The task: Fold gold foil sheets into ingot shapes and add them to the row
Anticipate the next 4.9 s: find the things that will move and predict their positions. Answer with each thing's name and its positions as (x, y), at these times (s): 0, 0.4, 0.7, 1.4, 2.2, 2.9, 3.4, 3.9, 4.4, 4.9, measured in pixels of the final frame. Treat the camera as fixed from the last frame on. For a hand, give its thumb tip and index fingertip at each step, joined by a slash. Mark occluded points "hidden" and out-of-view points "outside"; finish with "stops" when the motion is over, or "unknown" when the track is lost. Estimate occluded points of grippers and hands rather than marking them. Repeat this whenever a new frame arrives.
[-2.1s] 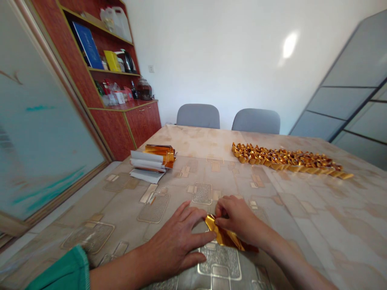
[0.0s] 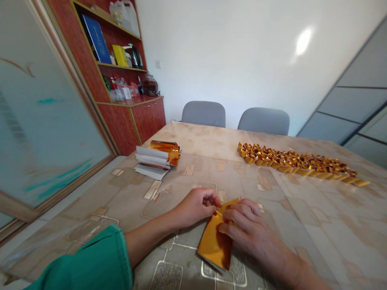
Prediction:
gold foil sheet: (219, 234) (216, 237) (210, 235) (212, 229) (211, 231) (215, 229) (218, 227) (219, 226) (218, 228) (219, 230)
left hand: (218, 212)/(220, 210) (207, 231)/(209, 238) (188, 252)/(205, 248) (194, 264)/(212, 248) outside/(212, 250) outside/(215, 251) outside/(215, 251) outside/(218, 248) (207, 277)/(212, 256) (212, 234)/(218, 210)
right hand: (224, 233)/(218, 233) (222, 248)/(220, 246) (220, 247)/(221, 250) (219, 236)/(221, 242) (219, 235)/(221, 243) (221, 237)/(218, 237) (227, 245)/(220, 251) (235, 260)/(220, 255) (231, 241)/(223, 245) (229, 216)/(229, 219)

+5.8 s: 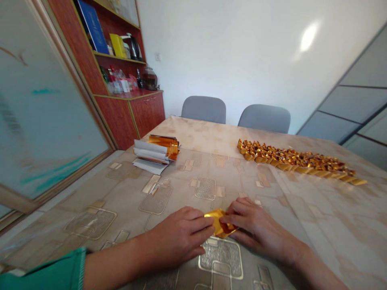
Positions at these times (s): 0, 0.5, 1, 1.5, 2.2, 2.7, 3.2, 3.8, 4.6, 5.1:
gold foil sheet: (219, 224) (214, 218) (217, 216) (218, 217) (219, 216) (220, 216) (218, 214) (217, 215) (221, 213) (218, 205)
left hand: (206, 252)/(220, 232) (200, 243)/(208, 237) (204, 239)/(214, 229) (206, 238)/(214, 234) (206, 238)/(214, 228) (205, 238)/(219, 226) (203, 238)/(219, 227) (215, 216)/(212, 207) (218, 208)/(218, 213) (217, 199)/(214, 203)
right hand: (227, 232)/(225, 232) (226, 216)/(225, 219) (223, 211)/(225, 216) (225, 212)/(225, 215) (221, 211)/(222, 211) (232, 223)/(222, 215) (225, 216)/(228, 220) (228, 211)/(225, 208) (222, 206)/(224, 212) (251, 187)/(243, 195)

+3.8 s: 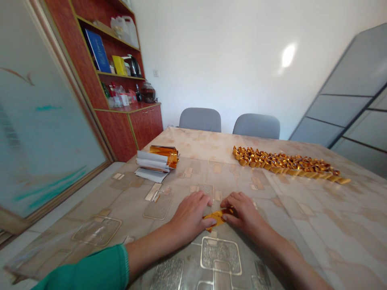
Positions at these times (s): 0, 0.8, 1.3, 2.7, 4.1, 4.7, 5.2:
gold foil sheet: (216, 218) (219, 215) (216, 207) (221, 205) (224, 216) (215, 205) (216, 207)
left hand: (214, 219)/(211, 210) (216, 211)/(216, 215) (215, 201)/(212, 206) (220, 204)/(213, 206) (225, 211)/(218, 211) (217, 204)/(213, 200) (219, 207)/(214, 202)
right hand: (226, 214)/(223, 211) (220, 208)/(222, 214) (244, 188)/(238, 197) (216, 217)/(220, 224) (225, 204)/(228, 214) (219, 226)/(213, 222) (224, 224)/(217, 220)

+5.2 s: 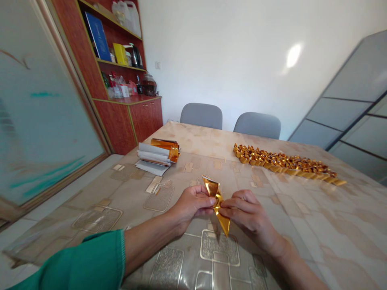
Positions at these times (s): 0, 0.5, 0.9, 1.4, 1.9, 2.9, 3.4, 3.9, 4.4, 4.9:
gold foil sheet: (218, 202) (217, 195) (217, 193) (218, 192) (221, 195) (216, 194) (217, 196) (217, 196) (224, 205) (228, 217)
left hand: (221, 202)/(215, 197) (223, 201)/(218, 189) (223, 200)/(221, 190) (223, 197)/(227, 190) (226, 202)/(228, 196) (221, 200)/(219, 192) (222, 201)/(216, 189) (222, 202)/(217, 189) (227, 217)/(222, 190) (227, 228)/(228, 194)
right hand: (225, 218)/(218, 214) (224, 210)/(221, 210) (225, 205)/(226, 211) (226, 198)/(229, 207) (220, 203)/(226, 204) (223, 201)/(225, 212) (219, 208)/(218, 215) (220, 208)/(224, 217) (224, 207)/(225, 211) (224, 203)/(228, 216)

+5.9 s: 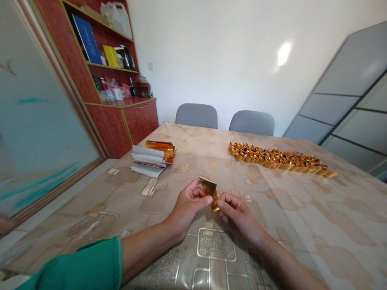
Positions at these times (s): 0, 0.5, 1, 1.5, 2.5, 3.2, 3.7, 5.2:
gold foil sheet: (212, 194) (213, 192) (216, 195) (225, 209) (213, 205) (211, 203) (214, 195) (216, 195)
left hand: (215, 198)/(211, 187) (218, 199)/(213, 187) (211, 198)/(210, 197) (215, 204)/(215, 200) (214, 193)/(210, 197) (213, 192)/(209, 196) (215, 194)/(215, 197) (219, 200)/(215, 199)
right hand: (218, 200)/(223, 213) (215, 207)/(219, 211) (214, 209)/(215, 192) (221, 207)/(218, 207) (217, 214)/(210, 208) (218, 212)/(210, 209) (217, 198)/(222, 206) (215, 202)/(224, 202)

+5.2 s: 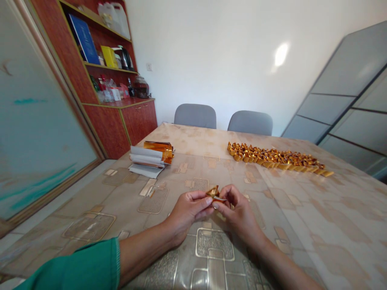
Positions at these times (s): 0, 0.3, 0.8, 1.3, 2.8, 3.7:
gold foil sheet: (214, 195) (213, 196) (212, 198) (213, 200) (220, 215) (222, 198)
left hand: (217, 200)/(213, 199) (217, 199)/(211, 197) (216, 201)/(211, 199) (215, 204)/(204, 194) (219, 217)/(211, 206) (217, 201)/(214, 201)
right hand: (213, 201)/(222, 202) (215, 202)/(222, 203) (218, 198)/(223, 208) (216, 201)/(218, 212) (214, 205)/(218, 214) (224, 199)/(221, 202)

